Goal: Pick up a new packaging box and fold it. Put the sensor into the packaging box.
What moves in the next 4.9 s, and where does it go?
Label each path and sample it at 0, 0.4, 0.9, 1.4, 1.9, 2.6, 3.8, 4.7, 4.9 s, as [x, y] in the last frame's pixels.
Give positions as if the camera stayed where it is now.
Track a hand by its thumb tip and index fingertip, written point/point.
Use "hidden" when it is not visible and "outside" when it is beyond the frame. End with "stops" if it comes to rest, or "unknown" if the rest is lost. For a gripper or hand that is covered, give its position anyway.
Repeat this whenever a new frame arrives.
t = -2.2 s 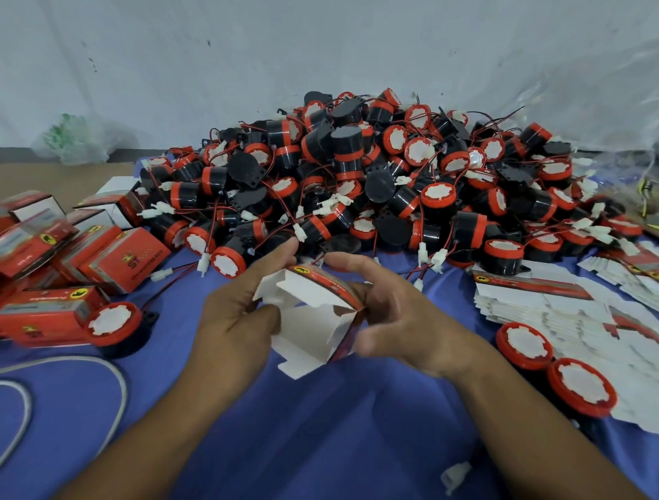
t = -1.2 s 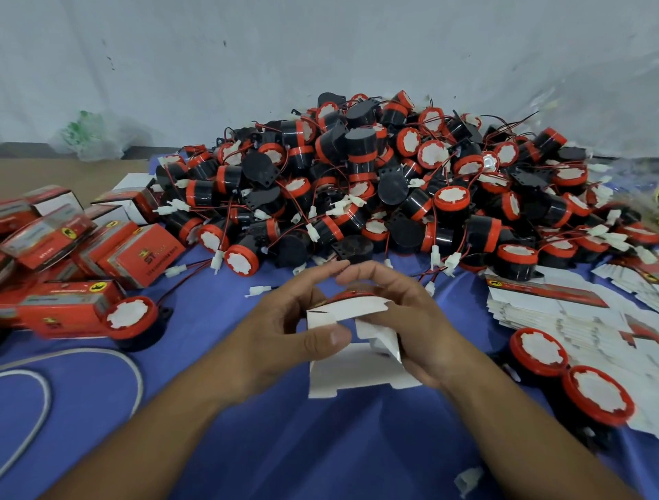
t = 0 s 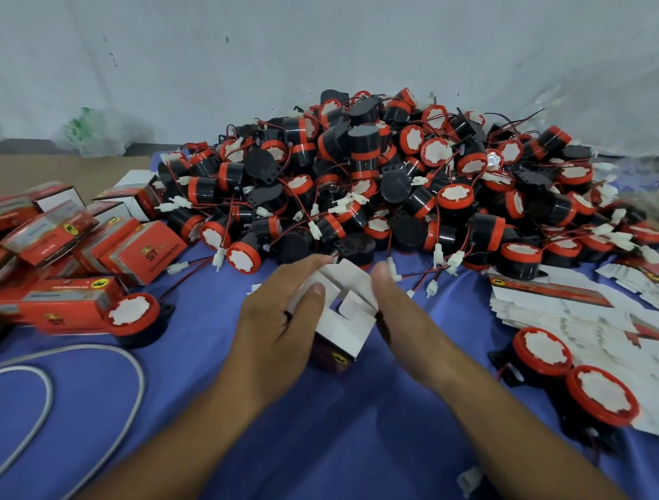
red and white packaging box: [338, 312] [337, 301] [335, 294] [339, 297] [349, 301] [336, 290] [352, 306] [346, 311] [343, 308]
red and black wired sensor: [486, 232] [486, 232] [486, 232] [486, 232] [486, 232] [486, 232] [492, 240] [378, 285] [363, 300]
left hand: [314, 285]/[333, 259] [341, 305]/[321, 247] [362, 332]/[314, 244] [363, 332]/[317, 247] [371, 334]/[336, 241] [316, 329]/[301, 295] [340, 339]/[331, 289] [341, 341]/[329, 287] [344, 337]/[334, 292]
right hand: [357, 261]/[317, 273] [338, 283]/[322, 249] [348, 281]/[336, 241] [355, 273]/[332, 245] [350, 300]/[351, 244] [343, 315]/[368, 283] [469, 262]/[496, 234] [375, 267]/[375, 261] [363, 281]/[348, 278]

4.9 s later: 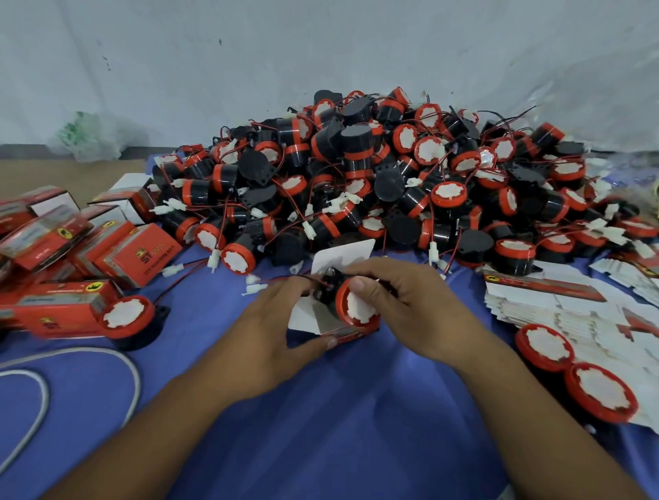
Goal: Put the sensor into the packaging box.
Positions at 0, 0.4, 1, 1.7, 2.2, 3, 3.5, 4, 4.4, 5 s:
red and black wired sensor: [352, 298] [345, 290] [349, 293] [355, 307] [345, 314] [338, 325] [344, 319] [350, 314] [354, 310] [349, 300]
left hand: [338, 336]/[327, 291] [334, 337]/[323, 294] [334, 334]/[323, 265] [320, 310]/[310, 331] [313, 308]/[317, 318] [312, 314]/[315, 332] [313, 322]/[308, 281] [324, 327]/[324, 281] [337, 323]/[341, 294] [324, 307]/[328, 310]
right hand: [355, 280]/[341, 277] [325, 307]/[328, 259] [355, 306]/[334, 288] [348, 263]/[354, 234] [344, 298]/[331, 294] [330, 316]/[320, 307] [320, 324]/[306, 320] [327, 310]/[327, 323] [346, 312]/[342, 309] [362, 303]/[353, 274]

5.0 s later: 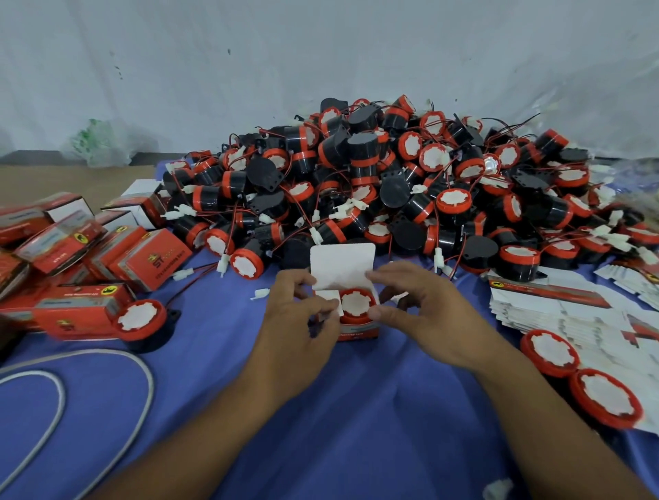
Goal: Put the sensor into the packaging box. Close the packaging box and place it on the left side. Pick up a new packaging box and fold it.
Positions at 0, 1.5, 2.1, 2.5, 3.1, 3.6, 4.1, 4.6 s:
red and white packaging box: [345, 304] [348, 318] [352, 319] [351, 319] [120, 236] [107, 240] stops
red and white packaging box: [549, 293] [549, 293] [549, 293] [549, 293] [565, 295] [497, 251] [344, 294] [318, 257]
flat red and white box blank: hidden hidden hidden hidden hidden [501, 255] [352, 298] [455, 213]
left hand: [332, 312]/[335, 315] [331, 317]/[341, 300] [341, 330]/[341, 314] [346, 343]/[343, 288] [134, 256]/[97, 232] [249, 255]/[239, 224] [292, 307]/[310, 289] [286, 274]/[297, 260]
right hand: [369, 308]/[360, 280] [356, 313]/[341, 297] [364, 337]/[342, 299] [363, 307]/[354, 293] [497, 303]/[523, 306] [530, 206]/[514, 206] [365, 298]/[358, 297] [479, 246]/[468, 233]

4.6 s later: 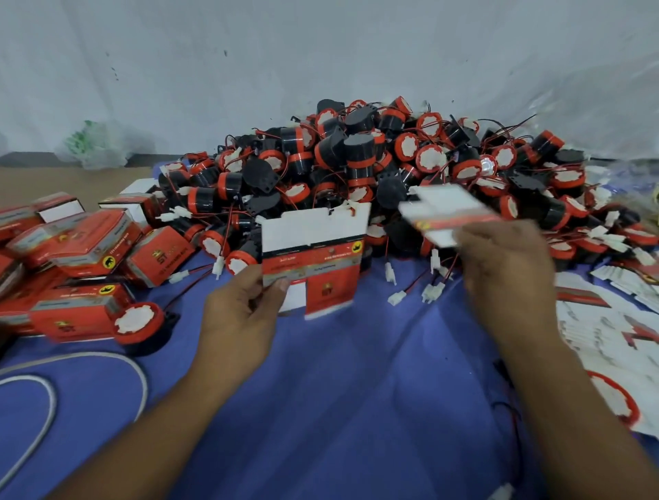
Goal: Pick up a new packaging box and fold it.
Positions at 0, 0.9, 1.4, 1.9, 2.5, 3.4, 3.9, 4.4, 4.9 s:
red and white packaging box: [313, 260] [325, 309] [315, 291] [291, 281] [331, 279] [330, 321] [359, 324] [351, 326] [362, 319]
flat red and white box blank: [451, 214] [438, 254] stops
left hand: [281, 277]/[292, 262] [334, 306]/[319, 251] [295, 280]/[317, 268] [281, 300]/[276, 238] [317, 308]/[307, 247] [314, 301]/[321, 259] [347, 323]/[353, 271] [343, 340]/[352, 303] [338, 314]/[353, 275]
right hand: [475, 247]/[464, 234] [313, 359]/[314, 261] [320, 324]/[312, 255] [324, 327]/[304, 293] [361, 288]/[357, 250] [316, 349]/[319, 264] [357, 297]/[354, 263] [352, 285]/[345, 290] [388, 257]/[349, 288]

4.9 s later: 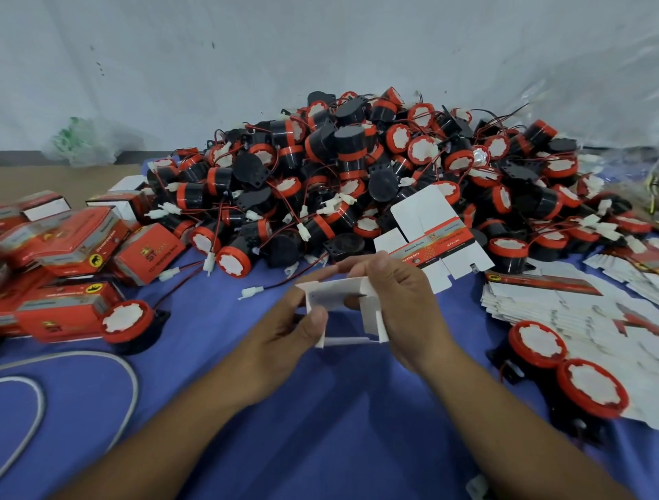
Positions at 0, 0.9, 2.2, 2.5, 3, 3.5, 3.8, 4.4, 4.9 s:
red and white packaging box: [345, 310] [322, 333] [335, 303] [333, 297] [321, 284] [335, 303] [333, 314] [306, 290] [308, 287]
left hand: [326, 307]/[343, 268] [325, 297]/[318, 275] [321, 302]/[318, 273] [330, 298]/[323, 266] [333, 296]/[315, 255] [345, 334]/[342, 275] [352, 348]/[346, 297] [333, 312]/[317, 276] [338, 312]/[306, 263]
right hand: [375, 249]/[338, 281] [322, 317]/[302, 290] [347, 286]/[323, 267] [359, 250]/[338, 256] [327, 275]/[321, 250] [321, 294]/[325, 248] [331, 277]/[327, 248] [312, 289]/[311, 246] [323, 280]/[322, 251]

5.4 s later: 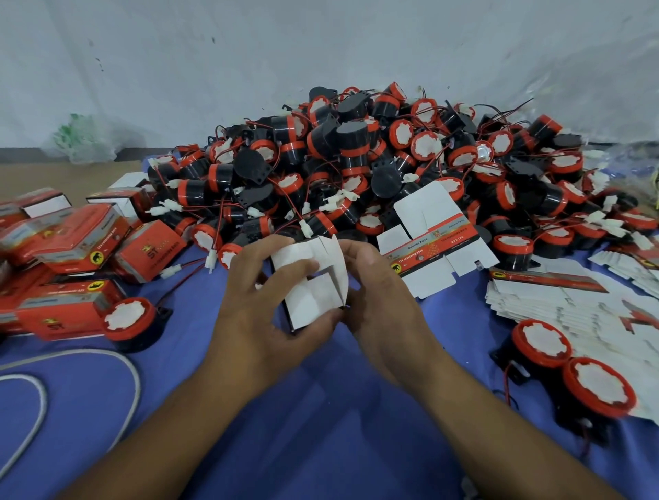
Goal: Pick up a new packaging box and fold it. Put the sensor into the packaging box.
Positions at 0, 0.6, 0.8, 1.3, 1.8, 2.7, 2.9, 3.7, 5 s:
red and white packaging box: [311, 282] [314, 293] [315, 294] [320, 295] [318, 296] [340, 269] [315, 281] [327, 292] [319, 310]
red and black wired sensor: [234, 253] [234, 253] [234, 253] [234, 253] [234, 253] [234, 253] [234, 253] [234, 253] [292, 278]
left hand: [332, 304]/[310, 265] [340, 315]/[296, 245] [349, 313]/[298, 245] [350, 299]/[314, 255] [352, 310]/[308, 250] [350, 318]/[317, 239] [327, 313]/[324, 267] [263, 290]/[252, 261] [277, 254]/[288, 246]
right hand: [345, 251]/[320, 248] [314, 286]/[317, 233] [319, 284]/[316, 234] [319, 282]/[324, 228] [321, 281]/[322, 230] [326, 307]/[333, 263] [342, 331]/[330, 303] [326, 314]/[352, 321] [318, 330]/[340, 322]

